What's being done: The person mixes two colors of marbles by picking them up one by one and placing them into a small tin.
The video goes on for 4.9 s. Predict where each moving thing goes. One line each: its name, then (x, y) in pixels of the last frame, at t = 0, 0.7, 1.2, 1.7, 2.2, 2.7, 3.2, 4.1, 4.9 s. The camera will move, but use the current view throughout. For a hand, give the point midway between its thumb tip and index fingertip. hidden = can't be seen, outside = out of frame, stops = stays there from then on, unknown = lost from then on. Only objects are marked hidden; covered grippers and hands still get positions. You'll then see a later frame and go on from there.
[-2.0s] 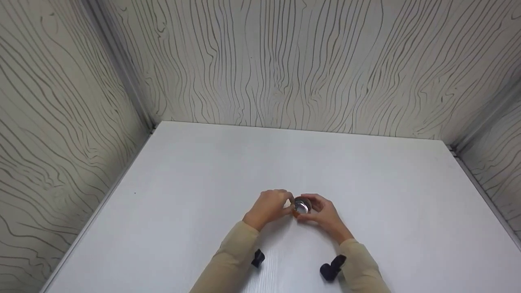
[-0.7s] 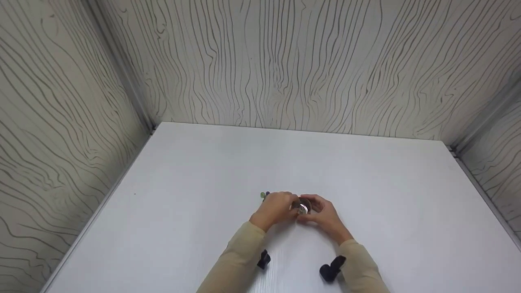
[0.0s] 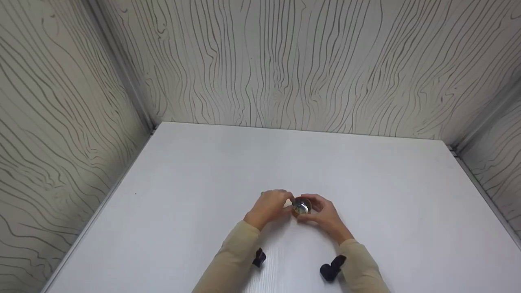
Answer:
left hand: (298, 210) (291, 206) (285, 204) (278, 201) (273, 200) (270, 199) stops

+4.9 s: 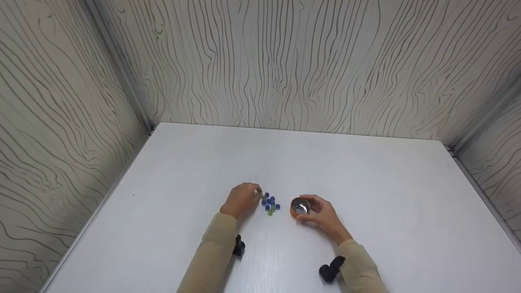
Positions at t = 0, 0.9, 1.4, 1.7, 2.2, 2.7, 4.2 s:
green glass marble: (261, 195) (262, 194) (266, 193) (269, 192) (274, 196) (276, 197) (287, 202)
left hand: (267, 201) (267, 200) (271, 200) (275, 199) (280, 202) (282, 203) (292, 208)

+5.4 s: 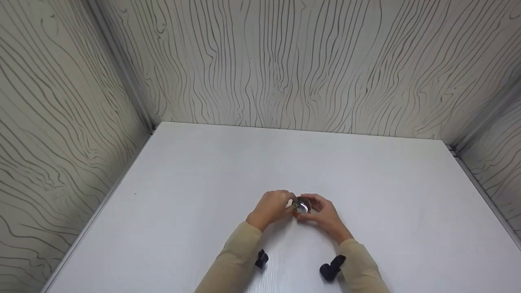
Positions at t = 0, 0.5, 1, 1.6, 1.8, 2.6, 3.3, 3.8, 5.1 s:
left hand: (301, 210) (301, 211) (301, 210) (296, 209) (295, 208) (287, 207) (287, 210) stops

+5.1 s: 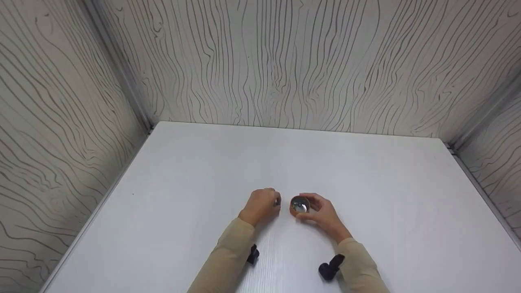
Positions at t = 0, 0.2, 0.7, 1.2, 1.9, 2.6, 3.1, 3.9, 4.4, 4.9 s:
blue glass marble: (278, 203) (277, 204) (278, 203) (281, 203) (283, 203) (287, 203) (291, 203) (297, 204) stops
left hand: (285, 211) (284, 210) (284, 209) (287, 208) (289, 208) (294, 209) (297, 209) (302, 211) stops

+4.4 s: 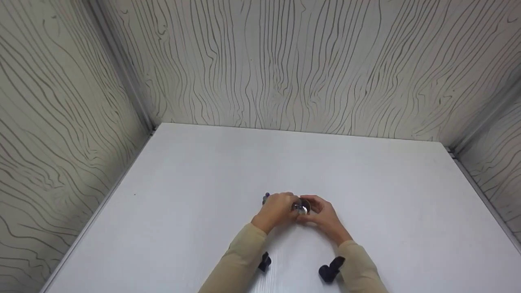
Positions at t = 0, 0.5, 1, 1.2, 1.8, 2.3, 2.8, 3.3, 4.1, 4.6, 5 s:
left hand: (304, 214) (303, 213) (300, 211) (298, 211) (291, 209) (286, 207) (280, 207) (274, 204) (273, 200) stops

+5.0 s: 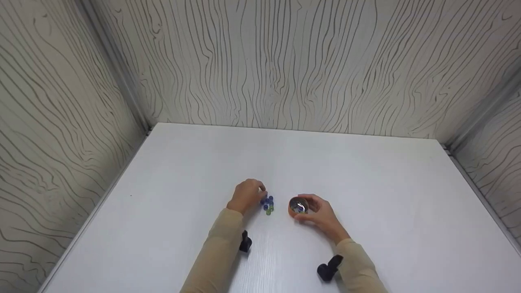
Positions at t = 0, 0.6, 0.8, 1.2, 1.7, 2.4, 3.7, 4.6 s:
blue glass marble: (265, 193) (264, 193) (265, 193) (265, 193) (266, 192) (269, 193) (278, 197) (286, 202)
left hand: (272, 199) (271, 200) (272, 200) (272, 200) (273, 199) (275, 200) (285, 203) (293, 207)

